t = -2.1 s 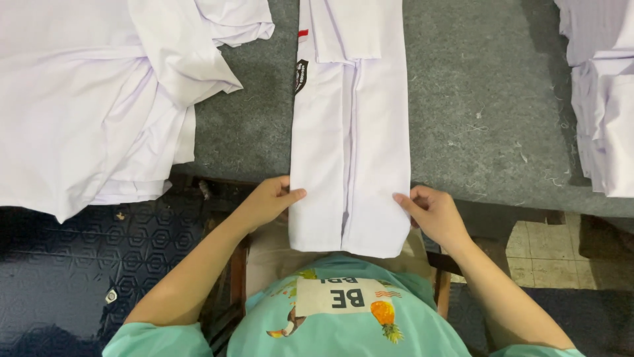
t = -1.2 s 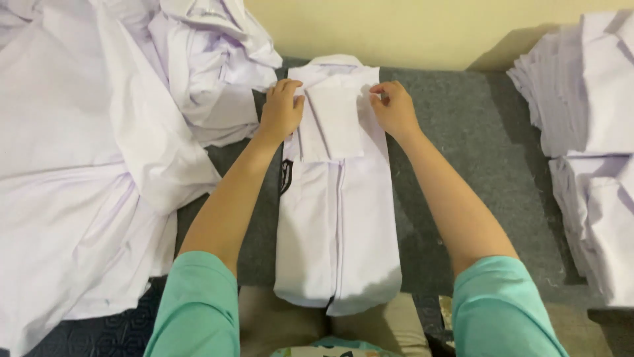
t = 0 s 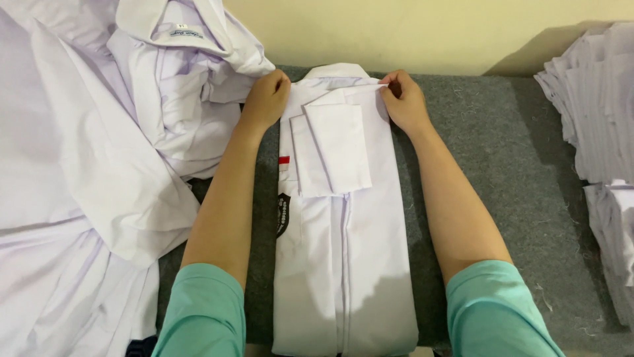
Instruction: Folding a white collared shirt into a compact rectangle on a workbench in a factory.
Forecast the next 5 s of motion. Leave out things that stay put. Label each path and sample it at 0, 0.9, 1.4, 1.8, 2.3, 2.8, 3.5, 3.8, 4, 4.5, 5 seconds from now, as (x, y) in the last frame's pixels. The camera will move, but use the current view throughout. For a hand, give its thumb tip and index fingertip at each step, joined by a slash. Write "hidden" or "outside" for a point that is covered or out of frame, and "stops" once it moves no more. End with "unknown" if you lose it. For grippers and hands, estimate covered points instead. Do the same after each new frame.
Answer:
left hand: (286, 82)/(290, 89) (287, 82)/(288, 80) (291, 84)/(288, 80) (382, 175)/(373, 171) (408, 274)/(405, 281) (410, 278)/(408, 284) (332, 115)/(331, 93) (329, 113)/(332, 94) (337, 149)/(335, 125) (363, 269)/(354, 205) (364, 280)/(353, 207)
right hand: (384, 90)/(382, 85) (386, 83)/(391, 93) (383, 85)/(390, 99) (381, 87)/(391, 98) (383, 87)/(385, 101) (385, 86)/(386, 100) (327, 119)/(335, 94) (334, 120)/(337, 92) (349, 152)/(356, 123) (352, 237)/(353, 224) (359, 245)/(359, 244)

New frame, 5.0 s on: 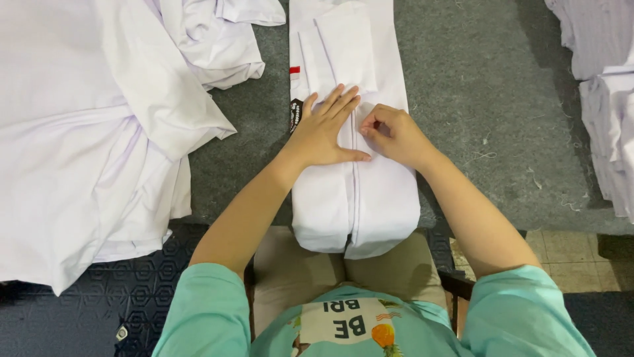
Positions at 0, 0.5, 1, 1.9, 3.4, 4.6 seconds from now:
left hand: (370, 162)/(358, 100) (371, 163)/(359, 100) (371, 169)/(358, 95) (295, 246)/(297, 223) (274, 244)/(292, 232) (309, 217)/(302, 234)
right hand: (365, 134)/(365, 132) (365, 134)/(360, 129) (369, 157)/(357, 159) (400, 241)/(395, 228) (429, 241)/(412, 230) (419, 213)/(404, 202)

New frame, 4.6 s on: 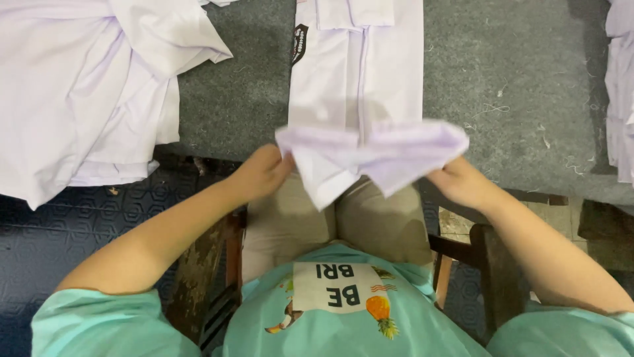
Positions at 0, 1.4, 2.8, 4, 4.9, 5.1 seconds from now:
white collared shirt with badge: (358, 60) (358, 53) (361, 42) (359, 47) (360, 41) (359, 41)
left hand: (307, 160)/(297, 178) (363, 158)/(368, 116) (324, 96)/(324, 81) (374, 157)/(379, 125) (345, 116)/(342, 85) (358, 138)/(361, 97)
right hand: (420, 167)/(405, 155) (368, 143)/(366, 113) (415, 100)/(423, 86) (415, 141)/(415, 136) (418, 119)/(419, 103) (376, 140)/(378, 102)

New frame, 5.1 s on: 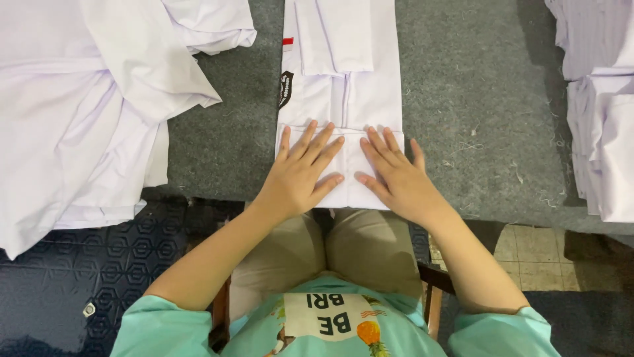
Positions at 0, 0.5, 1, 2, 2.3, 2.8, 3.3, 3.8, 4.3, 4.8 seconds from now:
left hand: (342, 177)/(343, 139) (358, 194)/(357, 153) (334, 169)/(335, 132) (286, 212)/(300, 184) (287, 149)/(292, 127) (292, 129)/(289, 120) (336, 153)/(341, 123) (355, 174)/(354, 134) (340, 208)/(345, 175) (288, 204)/(301, 180)
right hand: (360, 178)/(360, 142) (350, 180)/(350, 142) (394, 152)/(399, 115) (375, 218)/(368, 192) (402, 157)/(399, 138) (383, 142)/(387, 135) (378, 138)/(386, 121) (355, 183)/(353, 148) (347, 210)/(338, 175) (399, 202)/(382, 183)

